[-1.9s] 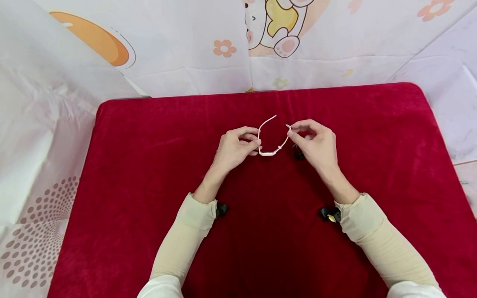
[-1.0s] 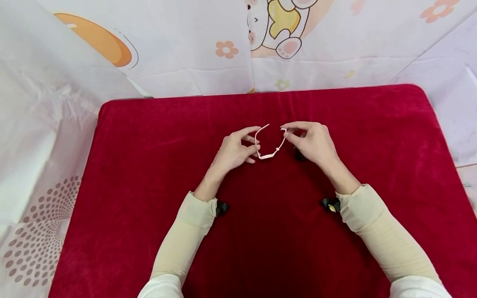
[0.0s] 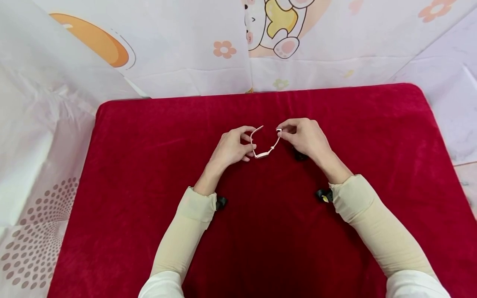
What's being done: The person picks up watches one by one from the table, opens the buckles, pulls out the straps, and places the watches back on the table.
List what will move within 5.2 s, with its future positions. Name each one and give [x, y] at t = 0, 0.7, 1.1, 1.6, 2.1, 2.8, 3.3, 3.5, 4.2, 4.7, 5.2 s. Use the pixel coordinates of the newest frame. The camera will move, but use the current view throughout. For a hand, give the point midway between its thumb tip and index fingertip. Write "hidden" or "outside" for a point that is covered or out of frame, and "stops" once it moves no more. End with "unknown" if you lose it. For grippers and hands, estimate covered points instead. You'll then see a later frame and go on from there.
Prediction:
pale pink strap watch: [263, 153] [263, 154] [263, 153] [276, 137] stops
left hand: [255, 138] [253, 137] [251, 135] [247, 130] [244, 128] [235, 136] [219, 142] [215, 143] [210, 139] [212, 139] [214, 145]
right hand: [278, 131] [277, 133] [277, 132] [272, 130] [270, 139] [264, 139] [253, 141] [252, 141] [238, 143] [230, 144] [228, 146]

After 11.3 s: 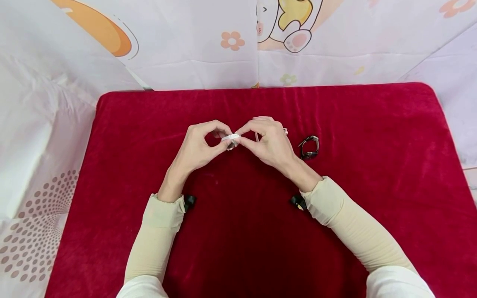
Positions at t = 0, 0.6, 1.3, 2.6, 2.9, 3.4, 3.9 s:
right hand: [232, 138] [233, 136] [234, 134] [237, 133] stops

